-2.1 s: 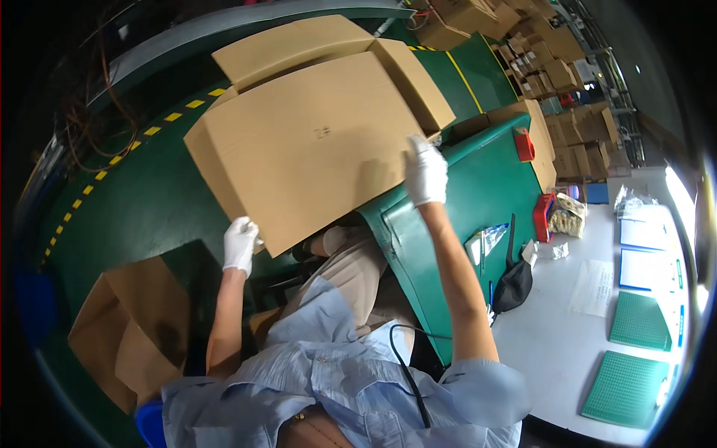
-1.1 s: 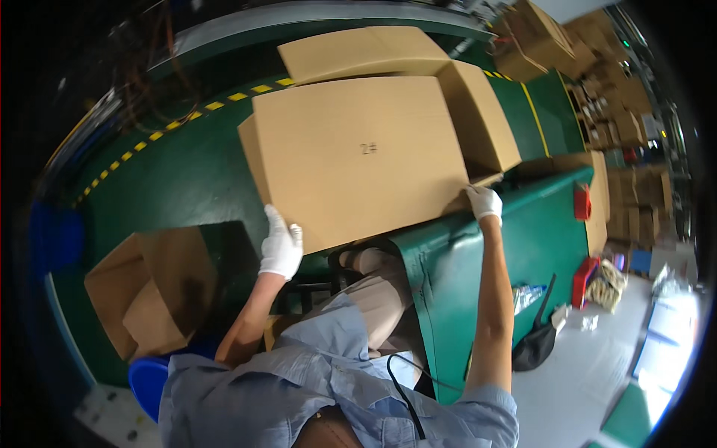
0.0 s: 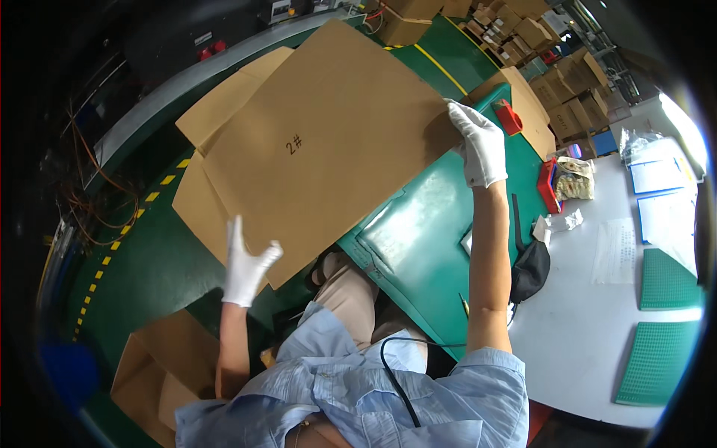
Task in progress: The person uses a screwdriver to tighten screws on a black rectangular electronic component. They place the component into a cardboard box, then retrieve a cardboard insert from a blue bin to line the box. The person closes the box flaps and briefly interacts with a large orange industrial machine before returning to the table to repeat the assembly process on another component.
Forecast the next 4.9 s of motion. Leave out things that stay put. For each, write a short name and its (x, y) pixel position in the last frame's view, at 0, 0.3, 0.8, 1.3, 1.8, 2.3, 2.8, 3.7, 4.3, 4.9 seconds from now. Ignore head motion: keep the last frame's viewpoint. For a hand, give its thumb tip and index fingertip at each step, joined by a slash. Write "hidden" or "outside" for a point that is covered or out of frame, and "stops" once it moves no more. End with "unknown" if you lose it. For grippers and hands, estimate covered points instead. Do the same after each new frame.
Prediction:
cardboard sheet marked 2#: (319, 146) (333, 137) (397, 132) (422, 146) (404, 168) (408, 172) (394, 176) (339, 143) (152, 200) (64, 351)
cardboard sheet marked 2#: hidden hidden hidden hidden hidden hidden hidden (397, 193) (320, 143) (300, 158)
left hand: (276, 246)/(237, 215) (366, 215)/(351, 163) (352, 174)/(345, 173) (389, 193)/(385, 180) (397, 199)/(400, 189) (416, 204)/(408, 198) (420, 201)/(414, 199) (332, 89)/(326, 83) (73, 175)/(68, 179) unknown
right hand: (452, 107)/(446, 103) (461, 110)/(453, 104) (400, 146)/(404, 129) (416, 168)/(419, 154) (431, 181)/(429, 169) (440, 185)/(438, 182) (445, 191)/(440, 185) (444, 198)/(439, 196) (375, 148)/(375, 147) (352, 171)/(355, 154)

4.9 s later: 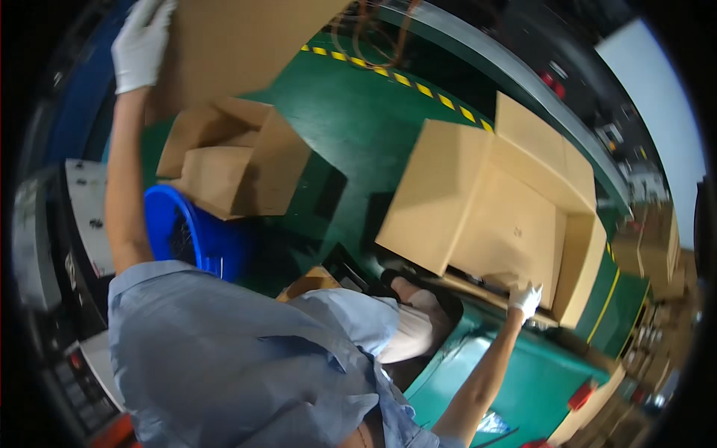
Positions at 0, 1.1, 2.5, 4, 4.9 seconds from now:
cardboard sheet marked 2#: (233, 39) (216, 151) (249, 121) hidden hidden
left hand: (171, 0)/outside (237, 186)/(232, 165) (290, 152)/(288, 148) outside outside
right hand: (514, 286)/(529, 282) (515, 364)/(520, 360) (462, 437)/(475, 431) outside unknown

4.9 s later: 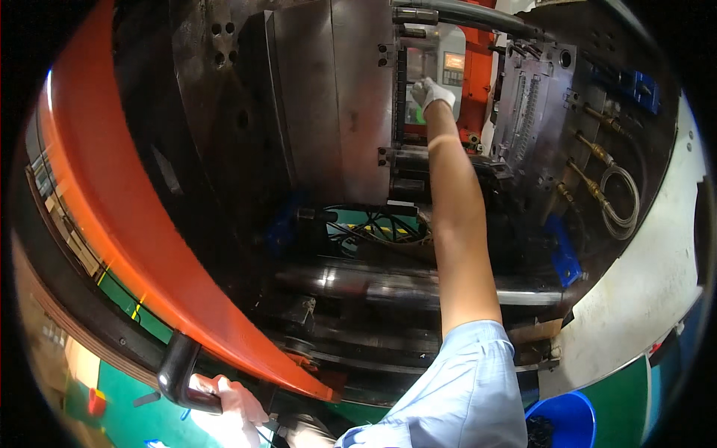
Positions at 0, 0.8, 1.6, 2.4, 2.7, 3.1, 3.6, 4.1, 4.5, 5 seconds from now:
orange sliding machine door with window: (129, 213) (148, 208) (180, 233) (122, 316) (130, 335) (127, 383) (154, 379) (132, 231) (308, 261) (471, 279)
long black plastic grille part: (401, 95) hidden hidden (395, 97) (430, 102) (427, 101) (434, 100) (470, 120) (650, 298) hidden
long black plastic grille part: hidden hidden hidden hidden (397, 94) (397, 94) (405, 96) (442, 114) (616, 294) hidden
left hand: (219, 377)/(218, 392) (212, 373)/(218, 392) (230, 359)/(231, 377) (207, 374)/(218, 385) (214, 362)/(220, 372) (224, 353)/(226, 359) (235, 352)/(229, 354) (247, 370)/(236, 364) (368, 420)/(357, 396) (575, 413)/(577, 396)
right hand: (426, 75)/(421, 78) (453, 36)/(453, 32) (507, 255)/(519, 262) (391, 48)/(404, 47) (432, 47)/(433, 50) (408, 56)/(411, 61) (405, 50)/(409, 55) (440, 62)/(446, 70) (666, 161)/(653, 137) unknown

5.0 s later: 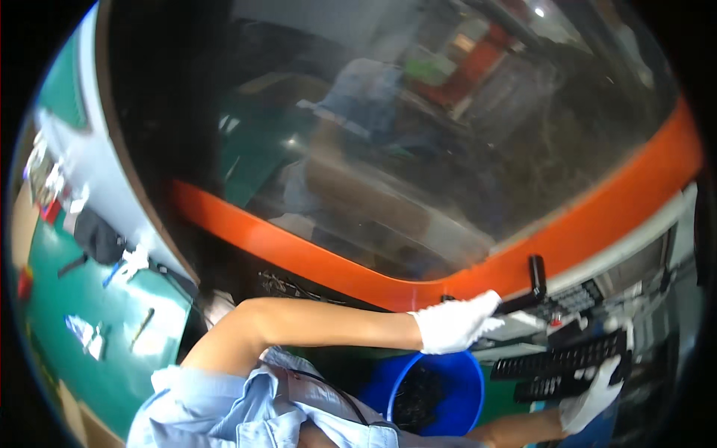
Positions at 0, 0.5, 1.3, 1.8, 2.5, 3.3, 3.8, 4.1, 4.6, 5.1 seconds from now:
orange sliding machine door with window: (431, 168) (427, 186) (237, 246) stops
long black plastic grille part: (560, 388) (543, 396) (122, 342) (138, 374) (131, 387) stops
long black plastic grille part: (558, 358) (532, 380) (145, 378) (178, 440) (161, 432) (167, 416) (180, 403) (188, 395) (185, 402) (182, 408)
slim green utility knife: (92, 339) (92, 339) (92, 339) (92, 339) (90, 328) (109, 315) stops
white sponge in blue and clear wrapper: (85, 335) (85, 335) (85, 335) (85, 335) (85, 335) (108, 355) (126, 388) (120, 373) (137, 383) (115, 355)
left hand: (490, 324)/(491, 314) (514, 332)/(512, 319) (134, 373)/(117, 369) (152, 429)/(149, 435) (135, 421)/(131, 424) (143, 415)/(140, 420) (168, 403)/(152, 399) (171, 397)/(163, 397) (167, 401)/(153, 397) (160, 406)/(159, 416)
right hand: (615, 353)/(614, 342) (584, 378)/(580, 356) (130, 352)/(106, 310) (153, 406)/(131, 396) (103, 324)/(94, 318) (121, 365)/(120, 341) (154, 414)/(135, 399) (137, 394)/(130, 373) (150, 398)/(129, 378) (126, 379)/(124, 354)

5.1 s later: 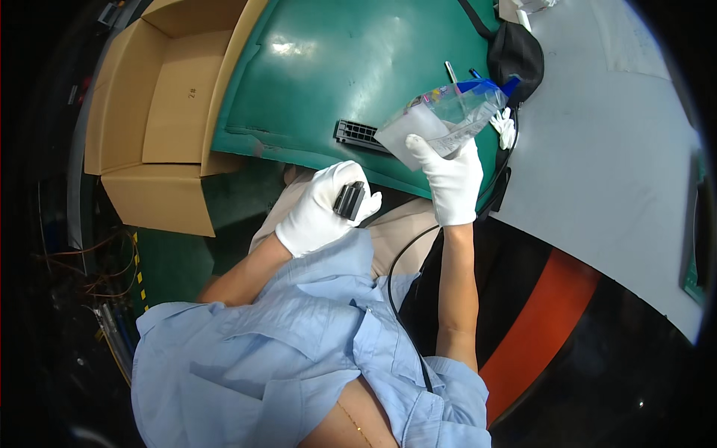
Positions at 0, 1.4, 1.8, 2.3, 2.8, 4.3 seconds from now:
long black plastic grille part: (350, 200) (322, 90) (340, 105) (331, 224) (319, 195) (313, 194)
slim green utility knife: (453, 78) (406, 26) (416, 38) stops
white sponge in blue and clear wrapper: (443, 121) (405, 28) stops
yellow-handled screwdriver-like tool: (428, 131) (428, 131) (428, 126) (429, 121) (470, 112) (350, 272)
left hand: (380, 202)/(358, 196) (384, 80)/(398, 54) (377, 107)/(374, 82) (394, 252)/(399, 235) (338, 191)/(338, 179) (323, 157)/(335, 163)
right hand: (409, 136)/(433, 128) (416, 43)/(418, 32) (421, 122)/(433, 114) (430, 128)/(439, 121) (468, 116)/(470, 111) (328, 281)/(341, 246)

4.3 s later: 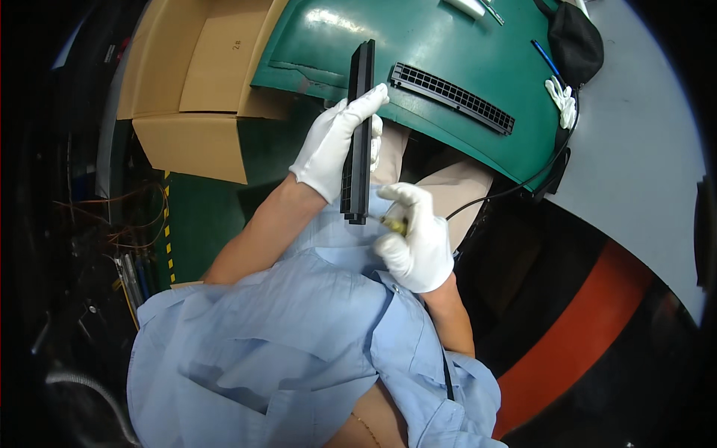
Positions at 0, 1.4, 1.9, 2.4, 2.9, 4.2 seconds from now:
long black plastic grille part: (360, 132) (364, 153) (363, 151) (363, 201) (376, 209) (396, 183)
yellow-handled screwdriver-like tool: (393, 225) (365, 228) (363, 242) (367, 234) (416, 179) (424, 173)
left hand: (376, 89)/(388, 104) (389, 112)/(392, 131) (384, 110)/(389, 134) (353, 159)/(371, 204) (361, 176)/(372, 227) (387, 107)/(387, 185)
right hand: (366, 231)/(387, 194) (379, 230)/(379, 224) (366, 247)/(375, 237) (376, 240)/(385, 238) (419, 185)/(435, 185) (426, 180)/(442, 175)

